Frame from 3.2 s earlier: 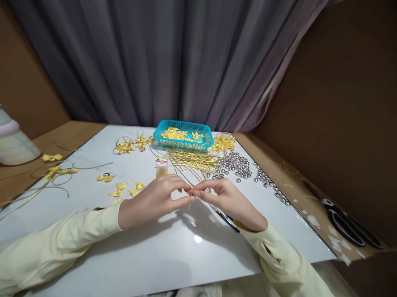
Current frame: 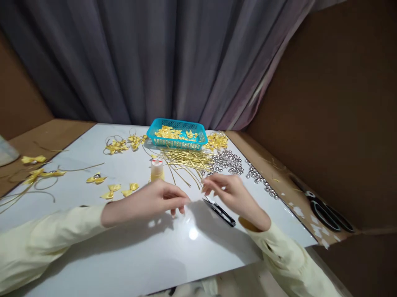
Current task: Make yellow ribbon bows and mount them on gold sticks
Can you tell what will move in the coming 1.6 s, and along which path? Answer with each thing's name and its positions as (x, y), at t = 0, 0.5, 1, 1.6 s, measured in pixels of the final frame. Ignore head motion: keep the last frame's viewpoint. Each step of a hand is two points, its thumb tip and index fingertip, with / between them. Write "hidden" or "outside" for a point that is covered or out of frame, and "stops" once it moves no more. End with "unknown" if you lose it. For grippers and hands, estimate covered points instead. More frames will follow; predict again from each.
small bottle with yellow contents: (157, 171) (157, 171) (158, 177) (127, 183)
right hand: (208, 178)/(207, 189) (251, 156)/(254, 149) (168, 188)/(169, 184) (180, 170)/(194, 174)

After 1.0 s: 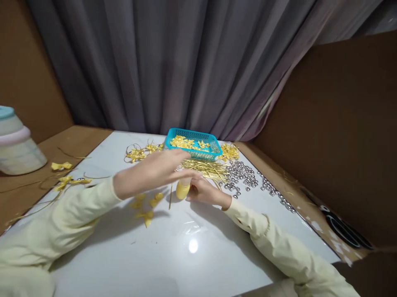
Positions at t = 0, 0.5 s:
small bottle with yellow contents: (183, 187) (169, 194)
left hand: (195, 174)/(191, 166) (189, 182)/(190, 187)
right hand: (187, 198)/(188, 194) (208, 182)/(219, 186)

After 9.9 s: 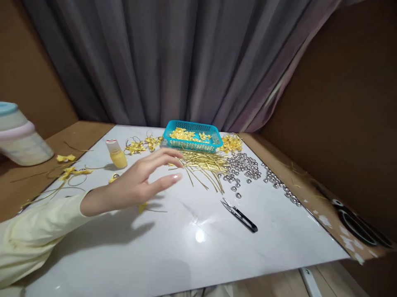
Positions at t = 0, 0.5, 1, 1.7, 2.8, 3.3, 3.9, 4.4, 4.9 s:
small bottle with yellow contents: (117, 154) (117, 154) (117, 154) (117, 154) (117, 154) (118, 156) (133, 169) (122, 150) (137, 157)
thin gold stick: hidden hidden hidden hidden hidden hidden (153, 149) (179, 166) (182, 168)
left hand: (178, 174)/(184, 171) (160, 171)/(143, 186) (153, 179)/(156, 188) (112, 161)/(114, 163) (121, 148)/(119, 145) (115, 169)/(123, 150) (129, 170)/(141, 164) (135, 160)/(136, 150) (129, 157)/(121, 130)

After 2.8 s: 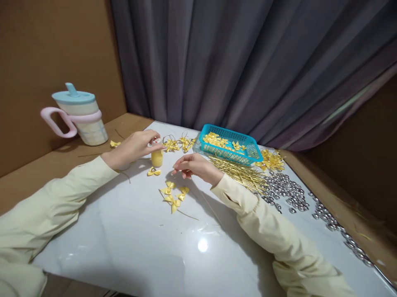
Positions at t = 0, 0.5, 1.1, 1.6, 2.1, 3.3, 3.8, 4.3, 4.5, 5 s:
small bottle with yellow contents: (157, 154) (159, 152) (171, 168) (165, 147) (182, 159) stops
thin gold stick: hidden hidden (194, 153) (219, 176) (223, 180) hidden hidden hidden hidden outside
left hand: (165, 146)/(161, 142) (154, 164)/(162, 147) (166, 167)/(178, 164) (175, 160)/(174, 149) (173, 157)/(171, 130) (193, 130)/(186, 138) (191, 146)/(187, 152) (188, 152)/(188, 157) (190, 154)/(187, 158) (193, 160)/(190, 166)
right hand: (176, 167)/(175, 168) (180, 175)/(179, 176) (188, 143)/(192, 145) (215, 176)/(215, 170) (217, 179)/(219, 170) (353, 257)/(333, 254) (369, 291)/outside outside outside outside

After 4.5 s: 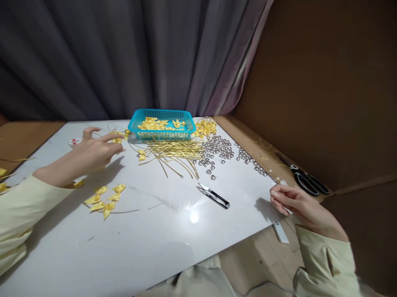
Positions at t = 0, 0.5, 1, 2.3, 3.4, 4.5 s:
thin gold stick: hidden (284, 182) (275, 180) (268, 172) (199, 202) hidden
left hand: (116, 148)/(117, 154) (119, 153)/(123, 160) (120, 157)/(123, 163) (129, 162)/(126, 160) (198, 202)/(184, 215) (171, 188)/(180, 195)
right hand: (271, 193)/(274, 202) (295, 181)/(291, 183) (293, 163)/(290, 183) (272, 171)/(274, 163) (195, 210)/(197, 207) (199, 193)/(194, 210)

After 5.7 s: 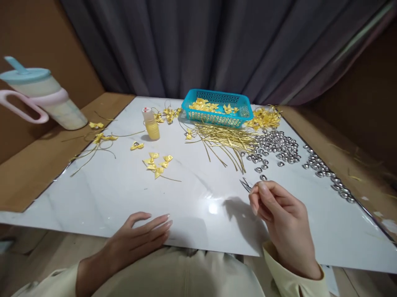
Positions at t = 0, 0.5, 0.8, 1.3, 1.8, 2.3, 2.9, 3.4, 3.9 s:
thin gold stick: hidden hidden hidden (223, 202) (218, 195) (216, 194) (216, 194) (215, 194) (213, 201)
left hand: (153, 236)/(170, 232) (151, 255)/(164, 245) (161, 221)/(169, 222) (209, 200)/(217, 201) (209, 197)/(217, 198) (208, 194)/(218, 198) (208, 194)/(219, 196) (207, 194)/(219, 196) (190, 187)/(199, 191)
right hand: (258, 185)/(252, 196) (256, 185)/(248, 196) (248, 189)/(243, 201) (232, 199)/(223, 214) (225, 194)/(214, 206) (223, 196)/(216, 208) (223, 196)/(218, 209) (222, 195)/(217, 208) (218, 191)/(216, 209)

